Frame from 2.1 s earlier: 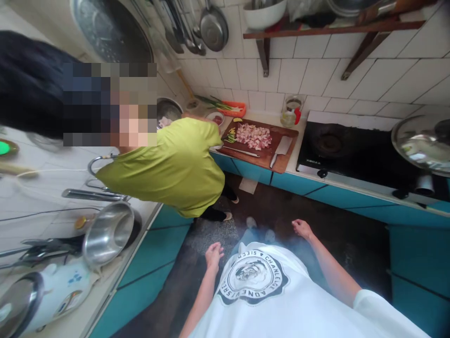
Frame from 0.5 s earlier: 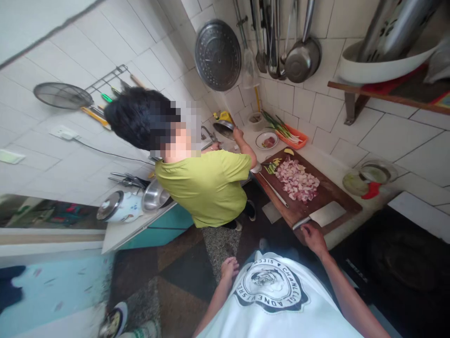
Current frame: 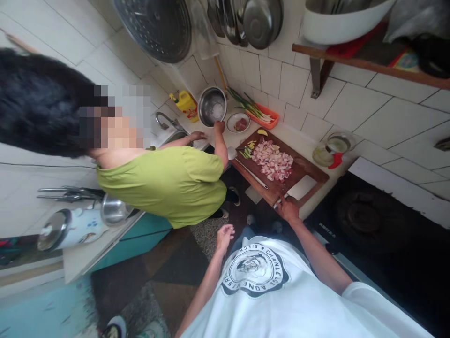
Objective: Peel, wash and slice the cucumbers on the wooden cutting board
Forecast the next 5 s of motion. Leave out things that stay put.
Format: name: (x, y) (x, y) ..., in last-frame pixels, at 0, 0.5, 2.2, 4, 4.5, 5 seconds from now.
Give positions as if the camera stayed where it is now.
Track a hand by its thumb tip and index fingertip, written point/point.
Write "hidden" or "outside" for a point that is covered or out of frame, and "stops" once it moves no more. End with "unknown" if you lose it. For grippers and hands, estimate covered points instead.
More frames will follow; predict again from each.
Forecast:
steel cleaver: (298, 191) (302, 187) (301, 181) stops
handful of chopped raw meat: hidden hidden hidden (279, 164) (277, 163) (223, 125)
left hand: (234, 226)/(233, 226) (246, 203)/(246, 202) (265, 170)/(265, 155) (276, 154)/(276, 153) (275, 149)/(274, 151) (217, 116)/(218, 118)
right hand: (279, 203)/(281, 196) (282, 201)/(287, 196) (273, 175)/(288, 167) (268, 160)/(275, 157) (264, 158)/(274, 153) unknown

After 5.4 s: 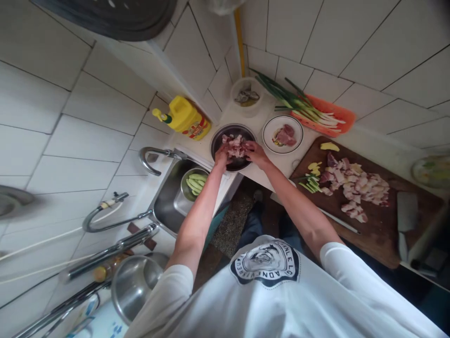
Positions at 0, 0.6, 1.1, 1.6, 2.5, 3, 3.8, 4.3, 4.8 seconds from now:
handful of chopped raw meat: hidden (366, 185) (366, 185) (366, 185) (366, 185) (367, 187) (372, 185) (390, 187) (307, 150)
left hand: (230, 144)/(230, 144) (257, 165)/(256, 158) (283, 171)/(279, 160) (335, 198)/(336, 184) (318, 198)/(318, 197) (339, 189)/(349, 166) (365, 193)/(374, 179) (382, 195)/(393, 180) (304, 163)/(310, 144)
right hand: (239, 150)/(242, 143) (374, 217)/(372, 212) (348, 218)/(368, 212) (349, 209)/(362, 201) (347, 211)/(345, 204) (364, 204)/(386, 183) (364, 196)/(371, 175) unknown

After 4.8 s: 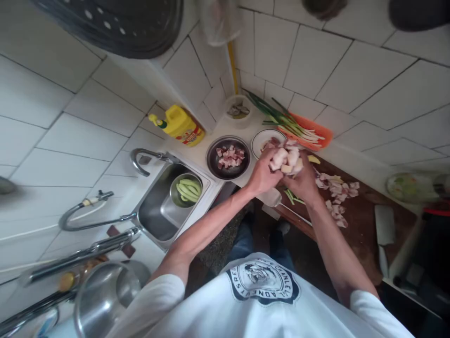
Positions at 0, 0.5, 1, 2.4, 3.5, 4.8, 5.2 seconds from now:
steel cleaver: (385, 229) (385, 229) (385, 229) (382, 224) (395, 245) (374, 227) (376, 223)
handful of chopped raw meat: (286, 159) (233, 159) stops
large piece of raw meat: hidden hidden hidden (360, 183) (373, 225) (371, 226) (369, 226)
left hand: (282, 170)/(286, 152) (224, 167)/(224, 155) (251, 169)/(250, 161) (363, 189)/(359, 188) (363, 228)/(372, 228) (360, 225)/(364, 228) (361, 225)/(364, 225)
right hand: (270, 171)/(279, 146) (238, 164)/(239, 152) (345, 192)/(352, 185) (372, 249)/(381, 238) (394, 266)/(384, 257) (377, 248)/(369, 242) (377, 241)/(370, 238)

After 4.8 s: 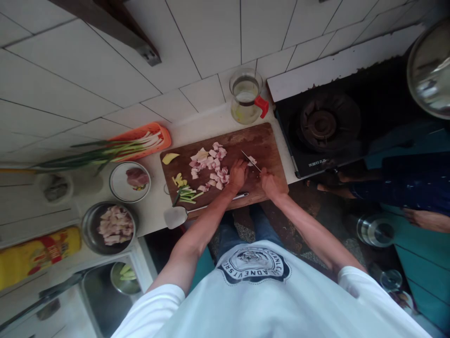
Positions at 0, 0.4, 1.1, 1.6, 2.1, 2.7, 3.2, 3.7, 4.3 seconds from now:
steel cleaver: (252, 161) (250, 157) (250, 166) (260, 153) (261, 156) (261, 156) (262, 152) (249, 156) (234, 161)
small heap of chopped raw meat: (210, 164) (210, 164) (210, 164) (210, 164) (210, 164) (210, 164) (215, 164) (219, 156) (221, 156)
left hand: (247, 168)/(252, 166) (245, 168)/(249, 165) (244, 169)/(248, 169) (237, 167)/(240, 165) (199, 174)/(193, 157) (204, 171)/(195, 158) (209, 168)/(196, 159) (229, 156)/(211, 144) (227, 150)/(220, 144)
right hand: (262, 175)/(262, 172) (259, 171)/(260, 169) (260, 179)/(262, 175) (266, 170)/(268, 168) (249, 167)/(248, 158) (242, 165)/(243, 155) (273, 172)/(271, 159) unknown

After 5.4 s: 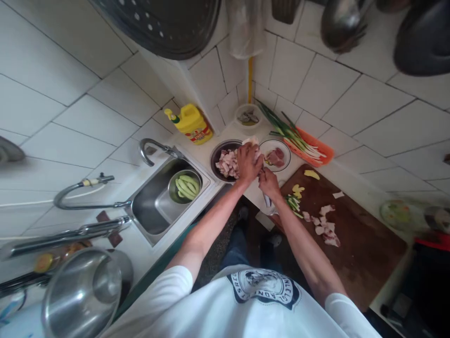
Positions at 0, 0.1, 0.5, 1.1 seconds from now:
steel cleaver: (258, 158) (248, 158) (251, 157) (367, 253)
small heap of chopped raw meat: (250, 148) (240, 152) (237, 161) (246, 166)
left hand: (261, 156)/(258, 148) (245, 156)/(243, 149) (236, 165)/(234, 155) (312, 227)/(316, 210)
right hand: (261, 171)/(258, 174) (252, 168)/(251, 171) (258, 169)/(258, 171) (375, 266)/(367, 273)

